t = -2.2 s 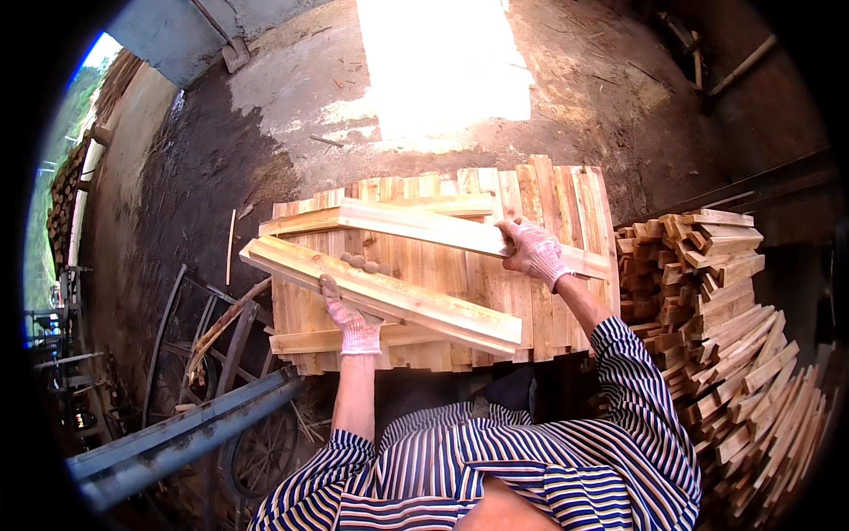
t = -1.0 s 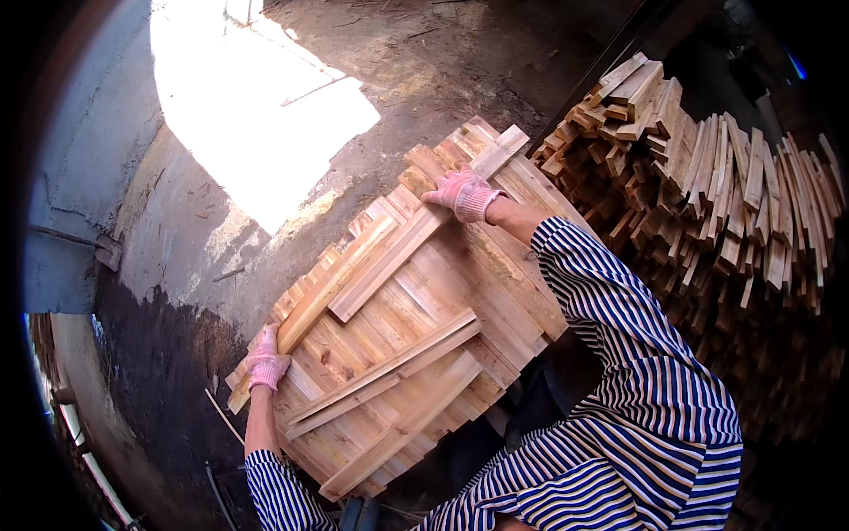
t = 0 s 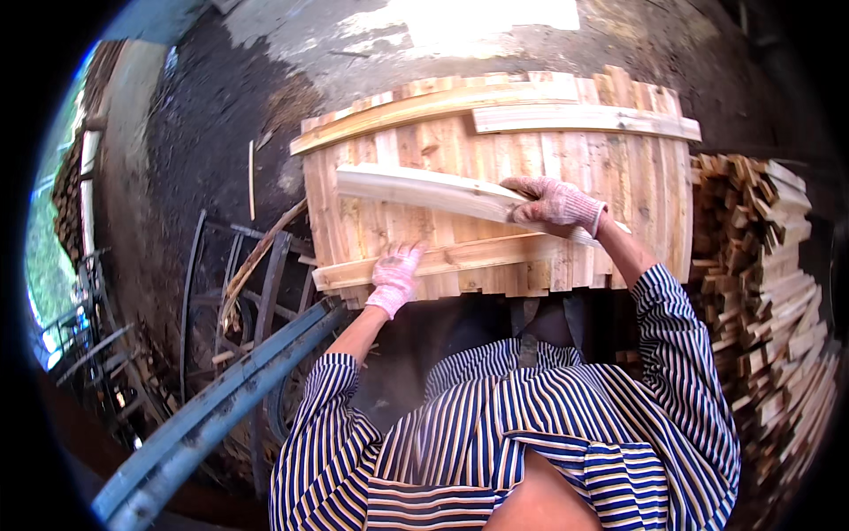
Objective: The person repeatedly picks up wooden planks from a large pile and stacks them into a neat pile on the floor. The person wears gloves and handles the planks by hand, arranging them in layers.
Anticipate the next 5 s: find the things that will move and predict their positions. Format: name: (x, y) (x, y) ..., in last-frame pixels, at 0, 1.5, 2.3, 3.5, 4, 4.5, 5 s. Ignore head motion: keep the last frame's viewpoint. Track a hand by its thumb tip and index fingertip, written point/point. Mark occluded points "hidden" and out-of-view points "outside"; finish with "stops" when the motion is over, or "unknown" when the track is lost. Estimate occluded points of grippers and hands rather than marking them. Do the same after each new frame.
pair of wooden planks: (458, 196) (615, 246) stops
tan wooden plank: (438, 259) (474, 229) hidden hidden hidden hidden hidden
bundle of wooden planks: hidden hidden (793, 247) (765, 202) (781, 278) (767, 257) (766, 263)
left hand: (425, 279)/(424, 240) (451, 240)/(439, 199) (787, 225)/(770, 222) (742, 205)/(717, 183) (784, 260)/(773, 258) (752, 226)/(746, 216) (760, 251)/(739, 251)
right hand: (519, 218)/(508, 189) (661, 284)/(669, 293) (765, 244)/(762, 251) (743, 206)/(733, 194) (770, 313)/(769, 276) (757, 286)/(758, 263) (752, 292)/(739, 267)

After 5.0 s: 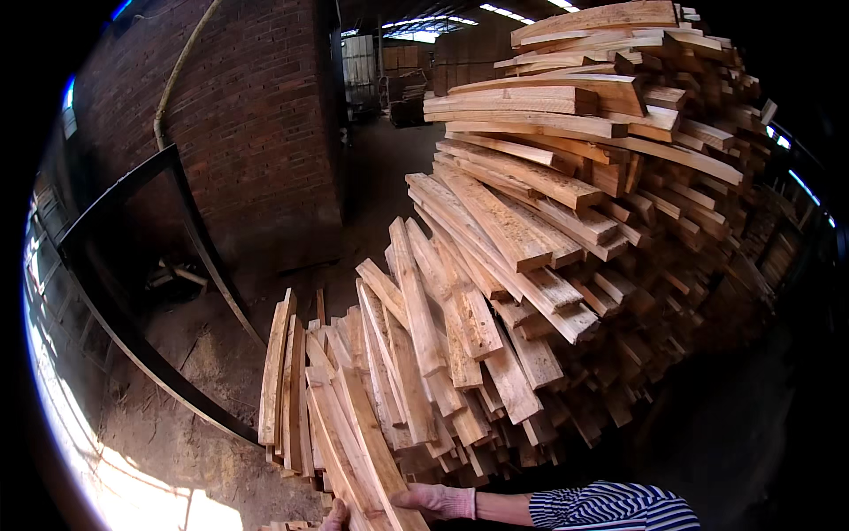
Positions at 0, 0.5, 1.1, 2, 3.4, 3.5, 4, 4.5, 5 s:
bundle of wooden planks: (358, 451) outside hidden hidden hidden hidden hidden hidden hidden
bundle of wooden planks: (283, 378) (283, 378) (283, 378) (283, 378) (279, 384) (287, 380) (323, 366) (324, 474) outside
left hand: (347, 483)/(366, 483) outside unknown
right hand: (390, 492)/(378, 494) outside unknown

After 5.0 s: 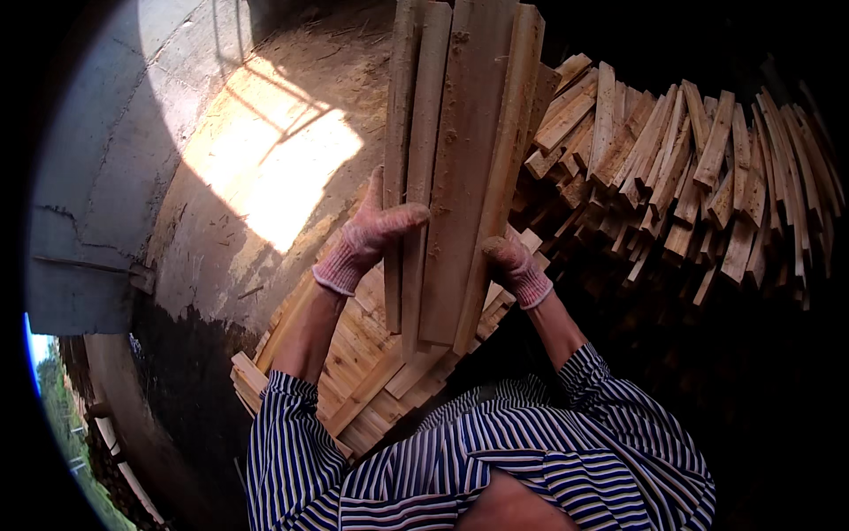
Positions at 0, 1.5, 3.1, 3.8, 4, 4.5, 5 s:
bundle of wooden planks: (458, 179) (388, 293) (517, 343) (496, 276) (491, 260) stops
narrow wooden plank: hidden (385, 215) (603, 379) (548, 473) (625, 494) hidden hidden
left hand: (416, 222)/(393, 173) (383, 300)/(361, 296) (566, 338)/(566, 326) (533, 310)/(528, 297) (517, 297)/(515, 284) (538, 272)/(534, 255) unknown
right hand: (483, 249)/(459, 213) (428, 243)/(439, 213) (551, 466)/(566, 446) (514, 474)/(515, 476) (591, 491)/(591, 495) unknown

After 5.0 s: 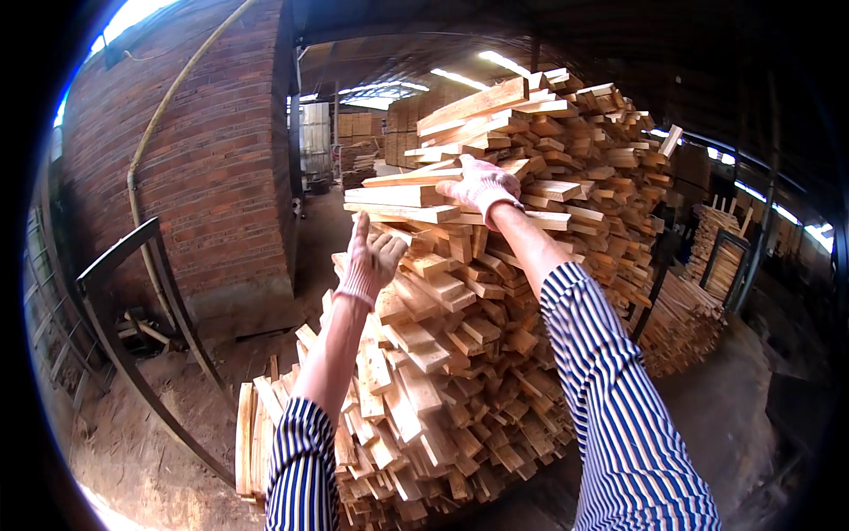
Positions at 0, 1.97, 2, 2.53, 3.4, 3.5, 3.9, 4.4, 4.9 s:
bundle of wooden planks: (405, 195) outside hidden hidden outside outside hidden hidden hidden
bundle of wooden planks: hidden hidden hidden hidden (362, 312) (362, 312) (362, 312) (343, 288) (348, 296)

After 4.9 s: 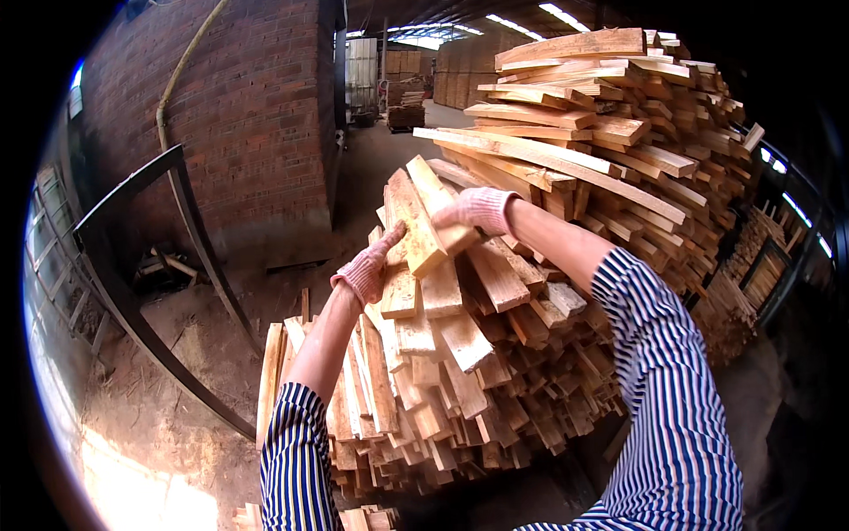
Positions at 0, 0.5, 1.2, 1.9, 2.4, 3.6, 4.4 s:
bundle of wooden planks: (424, 239) (429, 315) (385, 462) (375, 453) (391, 488) outside outside
left hand: (407, 223)/(415, 234) (388, 289)/(399, 288) (361, 466)/(386, 453) (347, 457)/(360, 454) (384, 507)/(382, 496) outside outside
right hand: (430, 218)/(440, 218) (433, 335)/(434, 333) (403, 512)/(433, 466) (421, 471)/(414, 455) (398, 475)/(393, 465) outside outside

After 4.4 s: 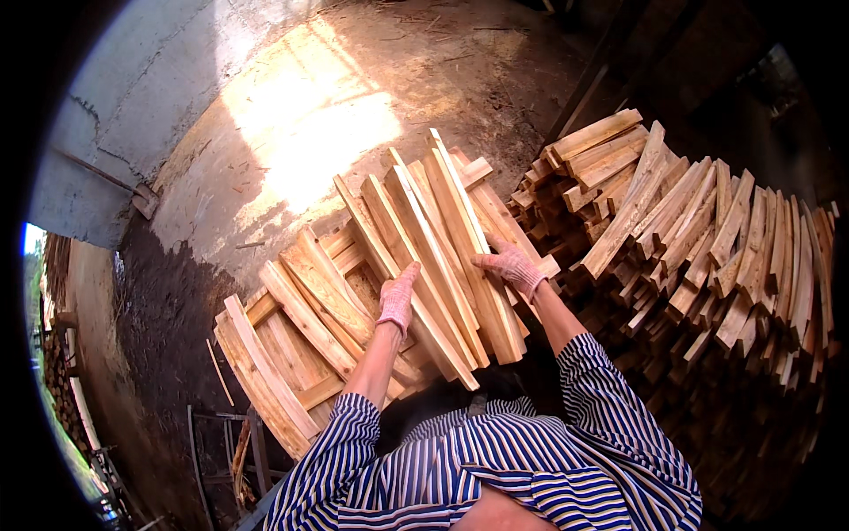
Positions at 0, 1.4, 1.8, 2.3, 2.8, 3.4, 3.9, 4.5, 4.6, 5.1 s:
bundle of wooden planks: (265, 376) (265, 376) (265, 376) (265, 376) (265, 376) (250, 390) (256, 388) (260, 389) (265, 388) (268, 380)
bundle of wooden planks: (325, 308) (325, 308) (325, 308) (337, 327) (344, 315) (319, 326) stops
light wooden plank: hidden hidden hidden (313, 340) (316, 332) (249, 370) (264, 344) (264, 341) (264, 348) (264, 348)
left hand: (415, 263)/(403, 278) (523, 269)/(521, 255) (501, 319)/(498, 303) (317, 350)/(310, 355) (320, 304)/(326, 309) (274, 387)/(247, 385) (283, 353)/(279, 346) (261, 382)/(241, 391) (268, 380)/(248, 387) (256, 379)/(258, 374)
right hand: (470, 259)/(481, 232) (499, 326)/(548, 282) (595, 202)/(629, 194) (537, 194)/(559, 165) (347, 317)/(371, 279) (259, 376)/(273, 343) (279, 347)/(292, 313) (289, 340)/(274, 310) (274, 365)/(266, 331) (278, 356)/(287, 321)

